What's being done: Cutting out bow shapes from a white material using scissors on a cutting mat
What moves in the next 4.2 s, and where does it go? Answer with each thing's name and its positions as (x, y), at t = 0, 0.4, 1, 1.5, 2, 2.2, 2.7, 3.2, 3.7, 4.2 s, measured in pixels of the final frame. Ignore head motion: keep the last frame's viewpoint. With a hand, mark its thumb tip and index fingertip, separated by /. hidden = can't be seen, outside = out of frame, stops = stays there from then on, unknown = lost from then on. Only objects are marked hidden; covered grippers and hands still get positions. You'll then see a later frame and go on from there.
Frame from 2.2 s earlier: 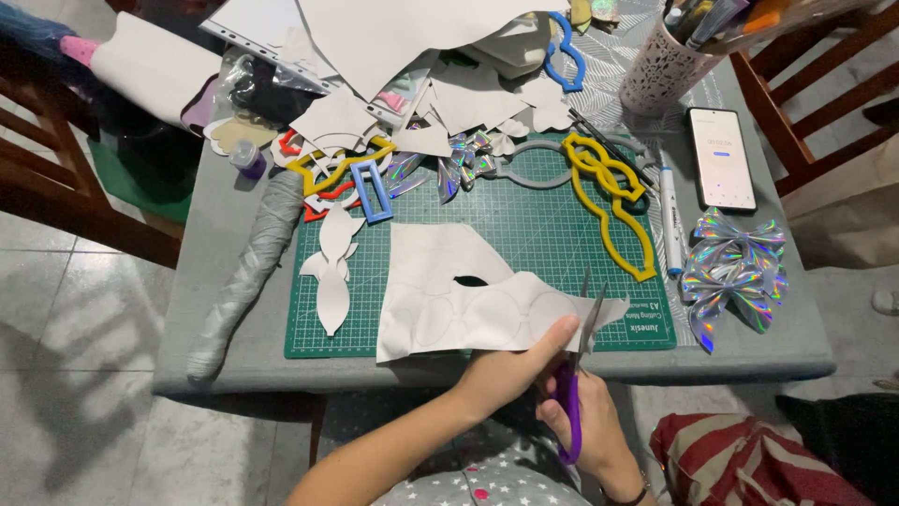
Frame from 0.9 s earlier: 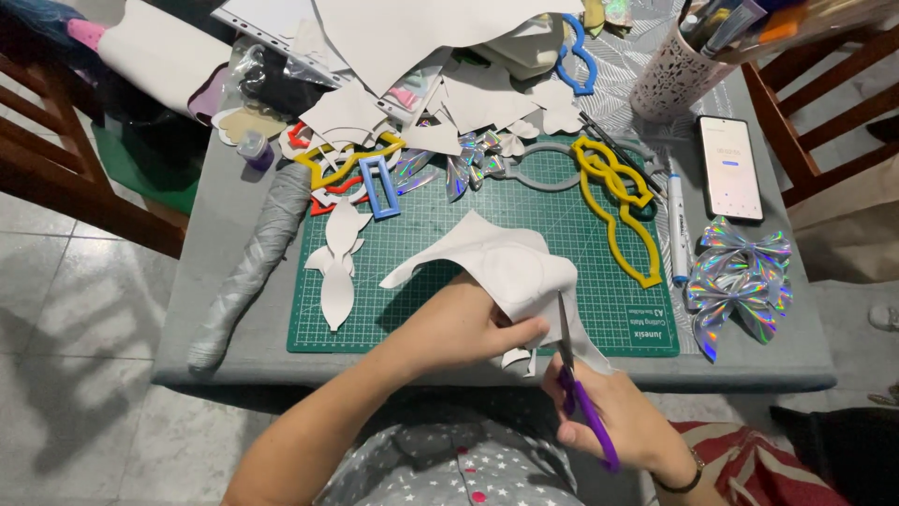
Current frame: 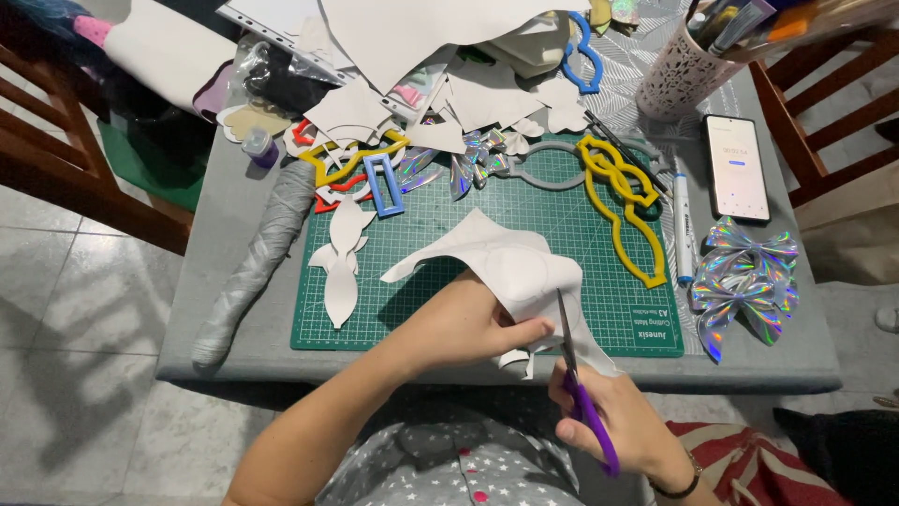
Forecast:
left hand: (544, 329)/(564, 277) (548, 325)/(565, 280) (569, 330)/(559, 320) (572, 329)/(556, 352) (569, 333)/(560, 302) (562, 328)/(551, 282) (560, 333)/(555, 281) (559, 341)/(547, 262) (555, 343)/(552, 274) (551, 331)/(544, 271)
right hand: (558, 428)/(568, 411) (560, 426)/(571, 413) (569, 417)/(543, 396) (563, 408)/(540, 392) (570, 411)/(547, 396) (569, 410)/(553, 398) (572, 416)/(567, 414) (577, 419)/(571, 411) (576, 426)/(572, 421) (578, 432)/(567, 416)

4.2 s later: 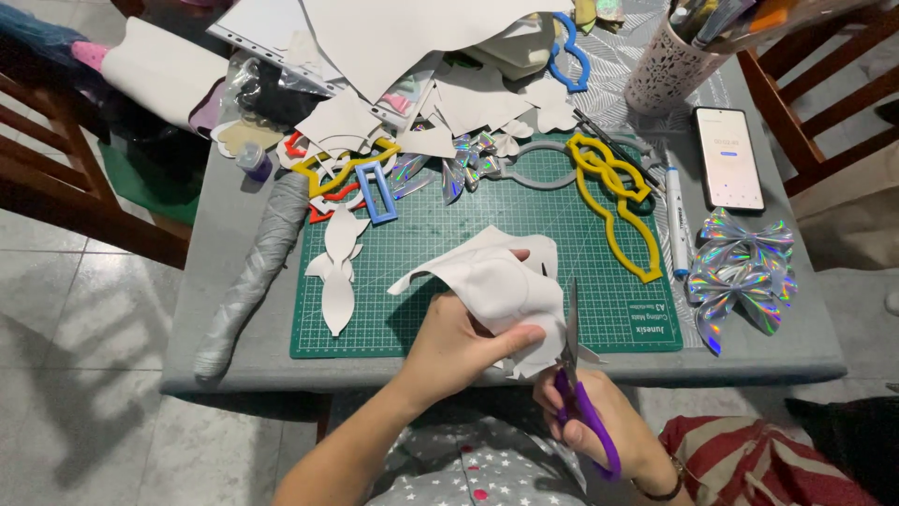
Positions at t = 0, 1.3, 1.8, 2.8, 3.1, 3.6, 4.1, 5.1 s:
white sheet with traced bow outlines: (506, 288) (516, 292) (525, 293) (526, 297) (531, 303) (534, 302) stops
left hand: (540, 330)/(532, 272) (534, 342)/(525, 302) (535, 339)/(513, 296) (529, 349)/(509, 307) (530, 355)/(514, 309) (527, 363)/(530, 302) (521, 358)/(530, 297) (522, 368)/(534, 296)
right hand: (569, 430)/(562, 415) (573, 438)/(581, 428) (569, 436)/(566, 419) (577, 434)/(580, 425) (583, 440)/(574, 417) (581, 445)/(591, 421) (579, 441)/(578, 413) (580, 441)/(591, 410)

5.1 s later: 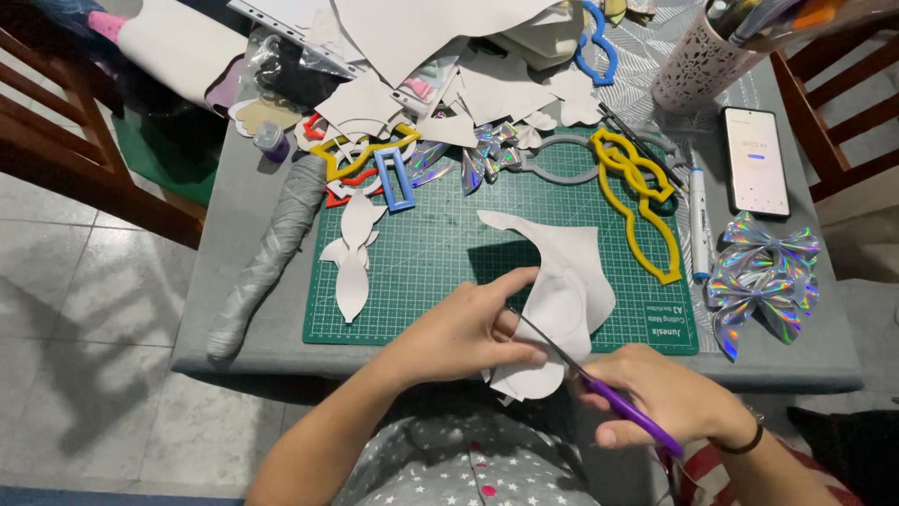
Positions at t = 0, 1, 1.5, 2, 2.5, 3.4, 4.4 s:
purple-handled scissors: (580, 372) (578, 365) (575, 374) (558, 384) (562, 387) (570, 387) (570, 382)
left hand: (540, 365)/(555, 292) (529, 347)/(542, 270) (531, 351)/(534, 269) (539, 339)/(511, 335) (546, 343)/(520, 353) (546, 323)/(538, 288) (554, 322)/(544, 282)
right hand: (598, 441)/(606, 410) (594, 433)/(609, 400) (580, 431)/(587, 412) (548, 422)/(543, 433) (547, 423)/(538, 427) (554, 422)/(551, 422) (553, 422)/(552, 420)

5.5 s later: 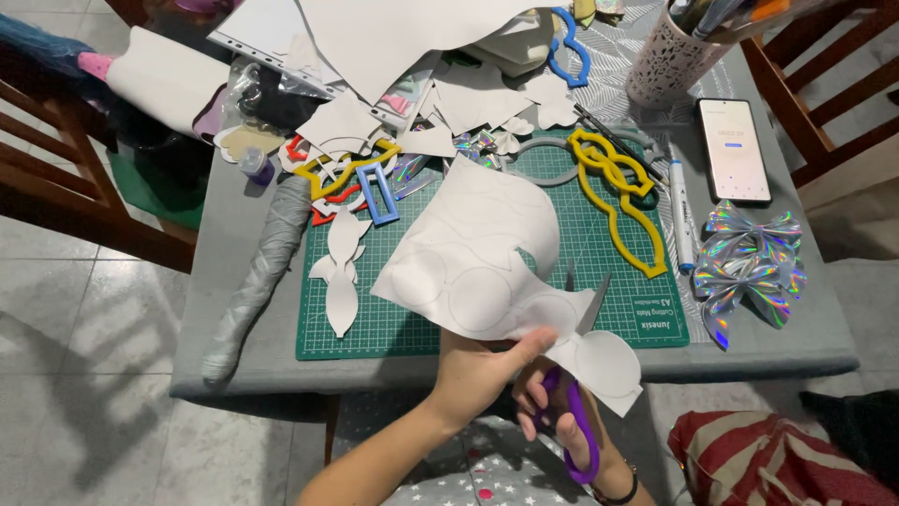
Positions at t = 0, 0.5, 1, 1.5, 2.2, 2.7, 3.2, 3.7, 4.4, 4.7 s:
white sheet with traced bow outlines: (489, 274) (489, 273) (492, 273) (493, 273) (505, 268) (517, 273) (519, 271) (524, 274) (531, 278) (531, 280)
left hand: (554, 334)/(545, 353) (554, 339)/(544, 342) (547, 336)/(533, 298) (545, 341)/(532, 299) (543, 348)/(536, 314) (535, 337)/(512, 288) (534, 337)/(515, 281) (528, 345)/(513, 286) (526, 353)/(518, 301) (524, 353)/(520, 292)
right hand: (564, 415)/(539, 408) (567, 411)/(539, 404) (566, 414)/(548, 411) (569, 418)/(558, 410) (574, 427)/(558, 420) (562, 422)/(545, 419) (564, 419)/(549, 434) (571, 428)/(538, 392) (572, 439)/(548, 430) (569, 433)/(556, 444)

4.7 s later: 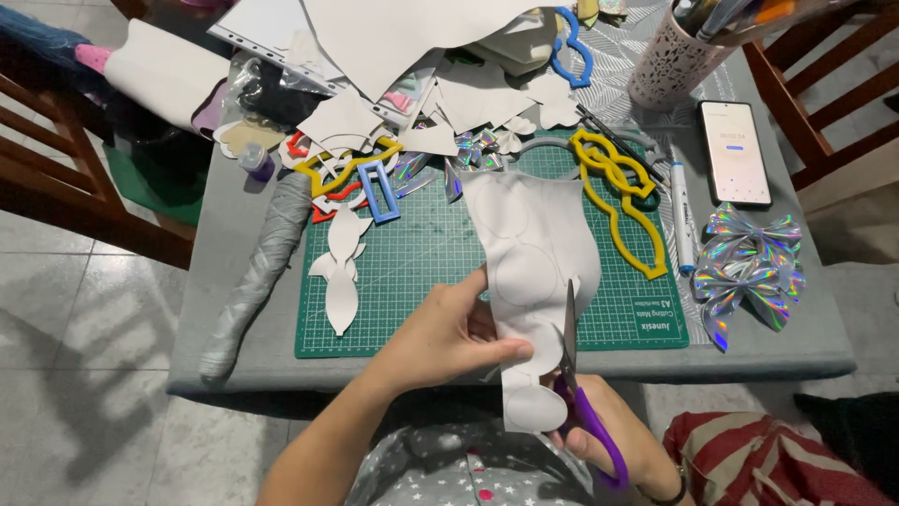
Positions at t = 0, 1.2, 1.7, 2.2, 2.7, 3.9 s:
white sheet with traced bow outlines: (535, 280) (538, 285) (544, 289) (540, 300) (541, 302) (540, 313)
left hand: (528, 354)/(523, 292) (526, 344)/(527, 274) (525, 343)/(529, 265) (524, 337)/(531, 266) (524, 340)/(534, 271) (523, 353)/(542, 284)
right hand: (574, 434)/(558, 445) (567, 437)/(571, 426) (566, 438)/(564, 417) (561, 441)/(572, 424) (560, 437)/(566, 417) (568, 441)/(590, 410)

